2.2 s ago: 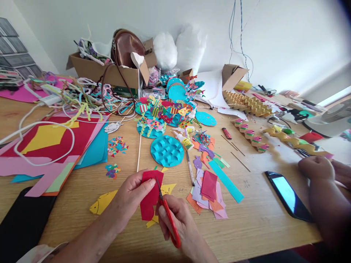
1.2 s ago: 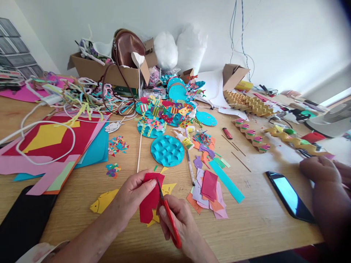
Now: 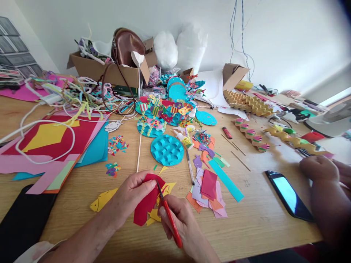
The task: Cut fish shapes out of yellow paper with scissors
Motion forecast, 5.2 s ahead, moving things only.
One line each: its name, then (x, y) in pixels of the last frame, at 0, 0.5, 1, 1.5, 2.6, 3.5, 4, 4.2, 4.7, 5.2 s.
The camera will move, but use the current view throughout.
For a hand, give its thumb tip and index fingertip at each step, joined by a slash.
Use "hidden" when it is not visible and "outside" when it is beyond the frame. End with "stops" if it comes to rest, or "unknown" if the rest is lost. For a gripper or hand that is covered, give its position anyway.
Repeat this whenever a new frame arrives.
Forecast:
red-handled scissors: (168, 213) (168, 214) (168, 212) (170, 216) (195, 175) (166, 210) stops
red paper cut-out piece: (148, 198) (149, 199) (147, 200) (149, 206) (163, 178) (134, 161) (137, 163) stops
left hand: (159, 181)/(159, 189) (160, 182)/(160, 189) (160, 182)/(159, 189) (165, 191)/(161, 199) (153, 175)/(157, 169) (152, 165)/(154, 173) (155, 168)/(158, 176) stops
right hand: (155, 206)/(168, 222) (155, 203)/(166, 220) (158, 202)/(167, 221) (161, 207)/(169, 227) (177, 178)/(183, 174) (154, 204)/(165, 219) (153, 201)/(165, 215) (153, 200)/(166, 215) (153, 200)/(166, 216) (153, 200)/(170, 217)

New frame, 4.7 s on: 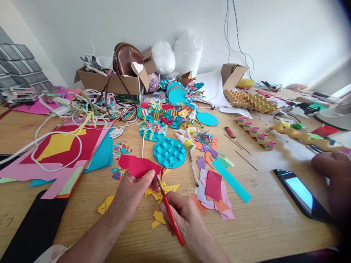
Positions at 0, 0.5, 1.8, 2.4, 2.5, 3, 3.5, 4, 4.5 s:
red-handled scissors: (168, 208) (169, 209) (171, 209) (173, 208) (175, 211) (167, 218) stops
left hand: (157, 171)/(160, 179) (158, 171)/(160, 179) (155, 168)/(154, 176) (155, 169)/(154, 174) (154, 168)/(154, 174) (154, 169)/(153, 178) (156, 170)/(153, 180) stops
right hand: (156, 202)/(170, 217) (156, 201)/(173, 217) (159, 201)/(173, 217) (162, 203)/(175, 218) (162, 205)/(175, 221) (154, 215)/(167, 230) (152, 210)/(164, 227) (152, 210)/(166, 227) (152, 209)/(171, 226)

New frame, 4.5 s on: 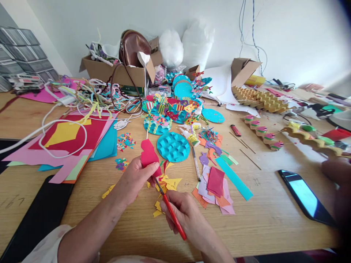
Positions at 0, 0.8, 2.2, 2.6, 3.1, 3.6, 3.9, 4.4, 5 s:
red-handled scissors: (169, 207) (187, 184) (188, 202) (189, 201) (189, 202) (189, 207) (193, 196) (181, 201) (182, 202)
red paper cut-out piece: (150, 157) (154, 160) (160, 181) (164, 183) (163, 184) (161, 182) (166, 163) (151, 165) (153, 167)
left hand: (161, 164)/(159, 173) (163, 165)/(162, 170) (172, 173)/(169, 179) (177, 174)/(172, 181) (176, 175)/(171, 182) (173, 176)/(169, 179) (153, 152)/(157, 151) (167, 164)/(164, 170) (167, 167)/(165, 172)
right hand: (156, 199)/(173, 216) (165, 189)/(171, 180) (177, 201)/(188, 212) (175, 196)/(188, 213) (174, 195)/(190, 212) (174, 199)/(190, 212) (183, 184)/(181, 202) (174, 188)/(167, 204) (174, 190)/(170, 207)

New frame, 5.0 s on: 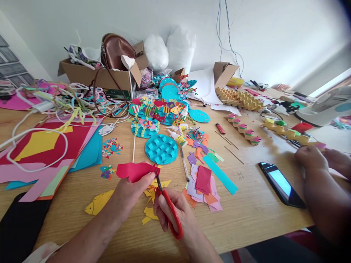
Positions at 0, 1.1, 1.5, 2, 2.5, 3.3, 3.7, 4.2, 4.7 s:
right hand: (159, 194)/(157, 212) (153, 196)/(162, 214) (157, 195)/(160, 213) (153, 195)/(164, 212) (153, 196)/(166, 213) (153, 195)/(162, 213) (154, 197)/(164, 214) (153, 198)/(162, 215) (152, 202)/(164, 217)

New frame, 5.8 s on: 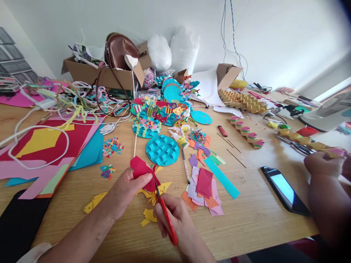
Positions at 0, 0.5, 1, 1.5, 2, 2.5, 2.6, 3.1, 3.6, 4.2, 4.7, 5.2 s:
red paper cut-out piece: (144, 172) (147, 176) (150, 179) (151, 180) (150, 181) (150, 180) (149, 180) (146, 181) (146, 178) (146, 177) (146, 178) (148, 180)
left hand: (152, 173)/(150, 179) (155, 175)/(154, 181) (158, 177)/(159, 179) (158, 178)/(159, 181) (158, 178)/(160, 180) (157, 180)/(158, 179) (156, 179)/(157, 180) (154, 182)/(153, 185) (155, 182)/(152, 190) (155, 180)/(152, 188) (154, 182)/(152, 188) (156, 181)/(155, 189)
right hand: (153, 200)/(162, 218) (159, 200)/(158, 216) (160, 198)/(158, 214) (160, 198)/(159, 214) (161, 198)/(161, 216) (161, 198)/(161, 215) (161, 199)/(161, 216) (158, 202)/(161, 221) (156, 203)/(166, 220) (155, 203)/(163, 222) (156, 205)/(166, 222) (158, 202)/(163, 220)

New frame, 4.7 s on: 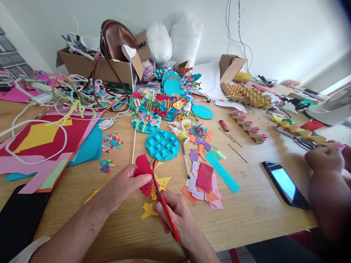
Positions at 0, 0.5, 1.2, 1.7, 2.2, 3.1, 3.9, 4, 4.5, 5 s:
red paper cut-out piece: (144, 173) (147, 175) (148, 175) (149, 174) (152, 177) (152, 177) (150, 177) (149, 177) (151, 178) (154, 179)
right hand: (155, 200)/(165, 216) (157, 197)/(162, 214) (158, 197)/(161, 214) (159, 196)/(162, 213) (161, 197)/(162, 213) (162, 196)/(164, 214) (159, 199)/(165, 216) (158, 200)/(164, 216) (159, 199)/(162, 215) (162, 195)/(164, 213)

